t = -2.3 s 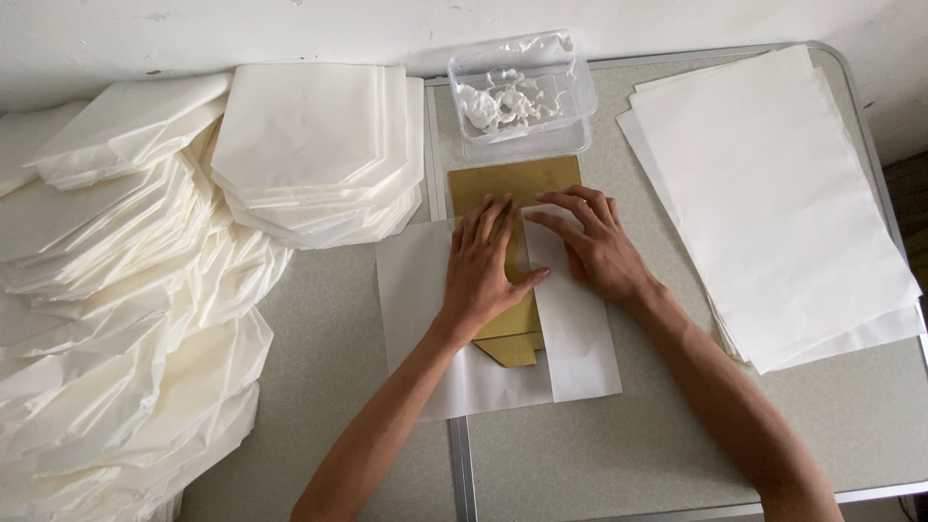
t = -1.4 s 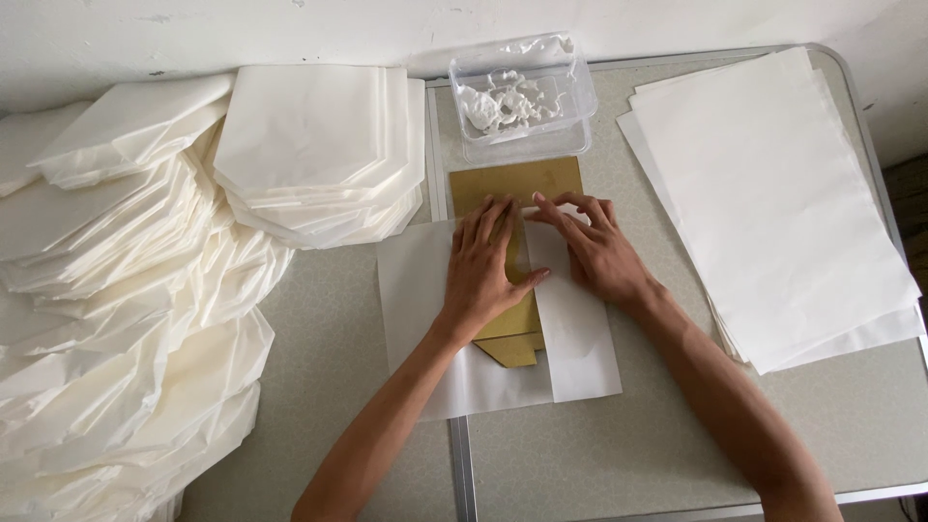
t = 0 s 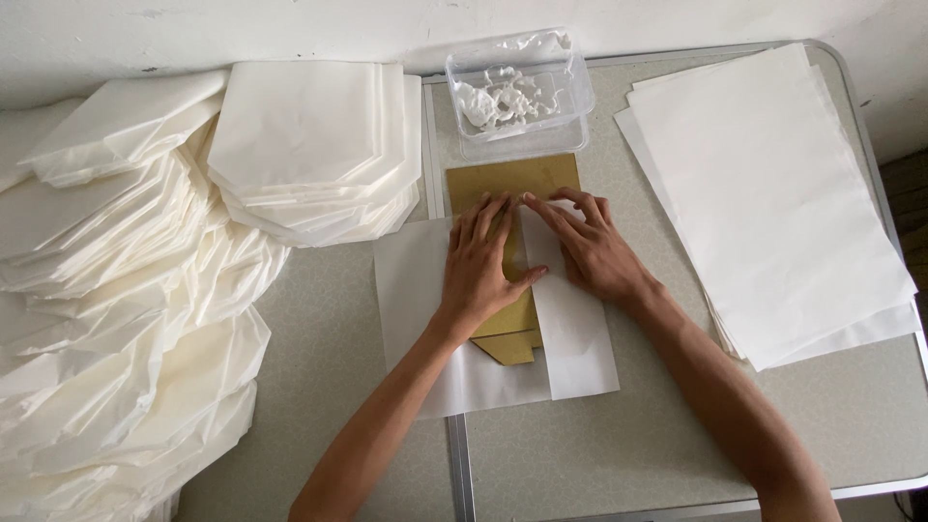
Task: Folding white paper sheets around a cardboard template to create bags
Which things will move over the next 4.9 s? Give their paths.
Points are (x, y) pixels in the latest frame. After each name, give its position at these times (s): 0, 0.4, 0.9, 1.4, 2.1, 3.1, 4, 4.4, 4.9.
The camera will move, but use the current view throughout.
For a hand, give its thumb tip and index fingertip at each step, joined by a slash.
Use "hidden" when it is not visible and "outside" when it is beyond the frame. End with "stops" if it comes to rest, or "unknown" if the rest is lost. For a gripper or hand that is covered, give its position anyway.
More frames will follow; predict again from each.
left hand: (548, 273)/(516, 205) (546, 271)/(515, 204) (548, 272)/(515, 205) (546, 273)/(515, 203) (544, 275)/(529, 213) (549, 284)/(529, 216) (550, 291)/(528, 215) (551, 291)/(528, 215) (559, 310)/(528, 214)
right hand: (566, 230)/(527, 197) (577, 234)/(526, 190) (576, 235)/(529, 195) (568, 227)/(529, 240) (568, 244)/(526, 245) (565, 238)/(529, 255) (574, 248)/(530, 242) (584, 252)/(536, 246) (575, 251)/(533, 268)

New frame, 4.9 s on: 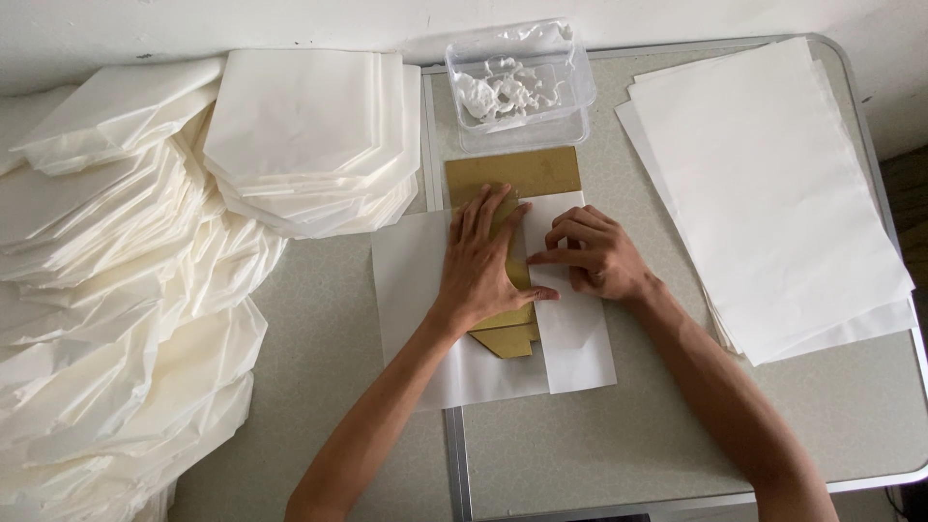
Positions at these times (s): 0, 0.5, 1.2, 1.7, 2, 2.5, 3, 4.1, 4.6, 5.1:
left hand: (557, 303)/(527, 207) (558, 304)/(526, 208) (555, 304)/(528, 208) (523, 239)/(528, 209) (514, 236)/(528, 208) (516, 237)/(527, 209) (520, 236)/(528, 208) (528, 240)/(527, 206) (535, 243)/(529, 205) (551, 266)/(559, 235)
right hand: (574, 245)/(532, 261) (575, 252)/(529, 253) (571, 253)/(534, 282) (576, 251)/(530, 243) (575, 262)/(525, 261) (583, 262)/(533, 273) (573, 277)/(536, 275) (586, 288)/(542, 284) (579, 302)/(535, 304) (600, 255)/(579, 242)

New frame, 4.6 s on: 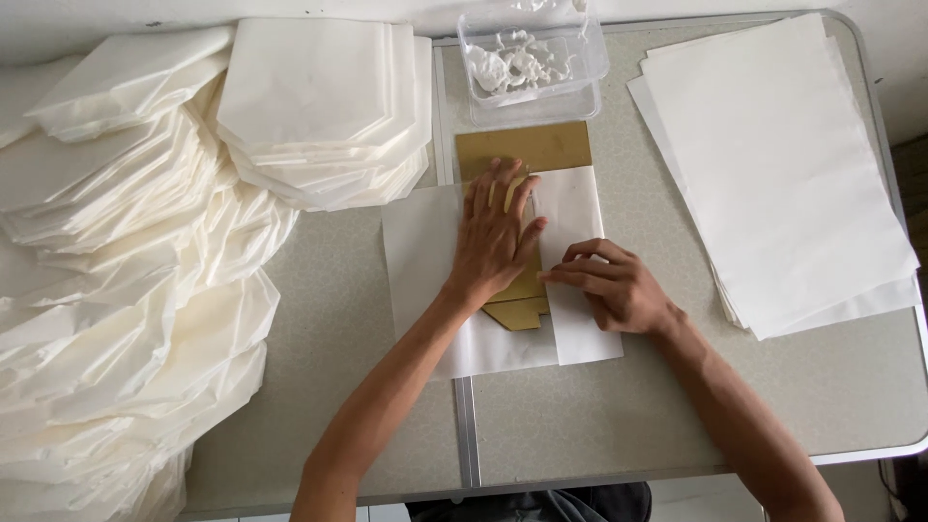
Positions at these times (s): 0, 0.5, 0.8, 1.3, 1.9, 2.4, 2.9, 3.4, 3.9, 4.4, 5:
left hand: (544, 217)/(538, 180) (560, 240)/(568, 210) (556, 230)/(568, 218) (547, 228)/(562, 214) stops
right hand: (587, 275)/(544, 276) (609, 229)/(588, 215) (601, 218)/(597, 193) (549, 95)/(526, 87) (523, 45)/(495, 45) (575, 263)/(557, 260) (581, 268)/(549, 272) (594, 270)/(550, 268) (587, 272)/(549, 273) (591, 270)/(543, 263) (602, 272)/(557, 259)

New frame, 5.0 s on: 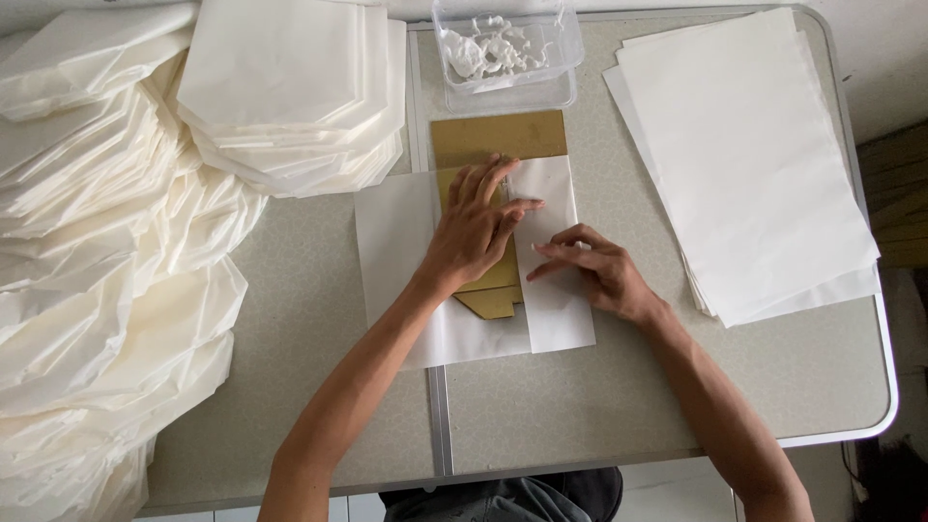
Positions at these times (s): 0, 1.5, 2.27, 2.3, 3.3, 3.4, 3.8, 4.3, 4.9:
right hand: (578, 260)/(533, 246) (573, 267)/(528, 275) (568, 288)/(533, 308) (567, 289)/(531, 310) (562, 303)/(535, 329) (563, 320)/(537, 344) (582, 295)/(533, 313) (567, 326)/(528, 352) (548, 253)/(553, 195)

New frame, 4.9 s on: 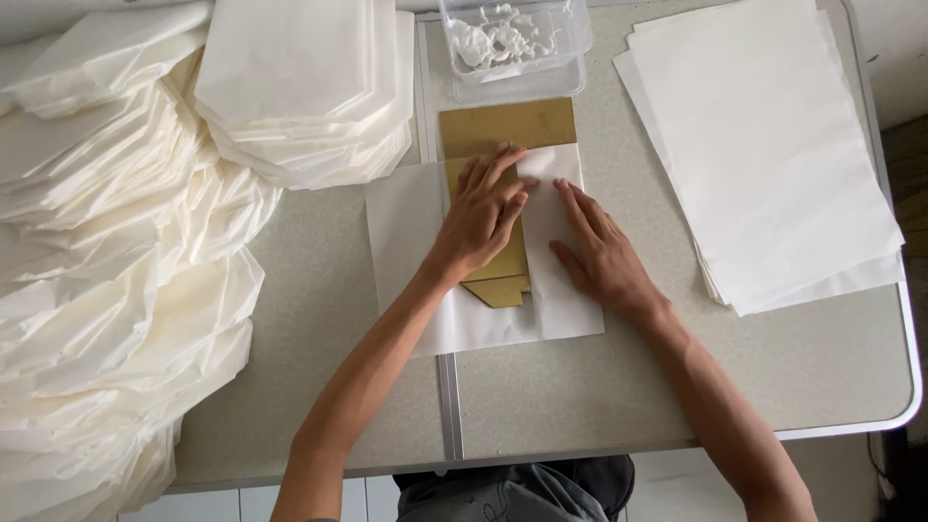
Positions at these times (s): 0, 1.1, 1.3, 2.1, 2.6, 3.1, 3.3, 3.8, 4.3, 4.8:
white paper sheet: (486, 251) (507, 254) (505, 254) (525, 248) stops
left hand: (525, 196)/(531, 192) (429, 231)/(423, 222) (417, 216)/(418, 206) (509, 212)/(502, 173) (518, 218)/(498, 151) (517, 200)/(509, 140) (515, 203)/(510, 138) (526, 154)/(504, 105) (531, 156)/(522, 131) (532, 156)/(515, 131)
right hand: (556, 241)/(561, 182) (541, 254)/(539, 195) (540, 256)/(538, 197) (539, 257)/(554, 194) (539, 257)/(551, 194) (541, 255)/(552, 193) (541, 256)/(553, 192) (543, 255)/(555, 190) (544, 248)/(582, 171) (510, 174)/(569, 84)

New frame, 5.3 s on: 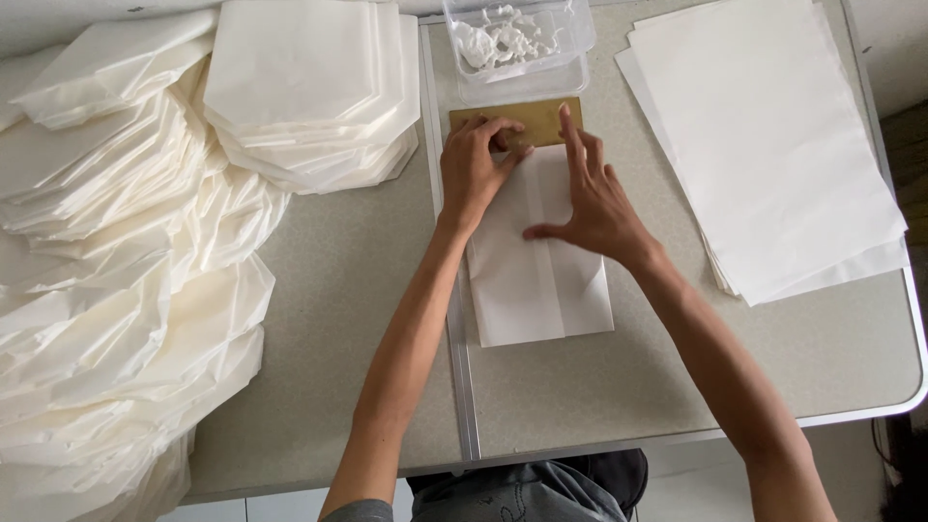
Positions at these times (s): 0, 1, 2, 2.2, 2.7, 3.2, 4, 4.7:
left hand: (532, 149)/(521, 129) (531, 147)/(521, 129) (527, 146)/(519, 129) (531, 150)/(519, 130) (529, 150)/(518, 130) (530, 149)/(520, 129) (529, 148)/(518, 130) (505, 114)/(522, 119)
right hand: (517, 244)/(565, 109) (531, 314)/(549, 189) (476, 269)/(514, 149) (467, 279)/(499, 161) (467, 364)/(472, 239) (554, 195)/(637, 87) (587, 339)/(610, 200) (596, 201)/(646, 140)

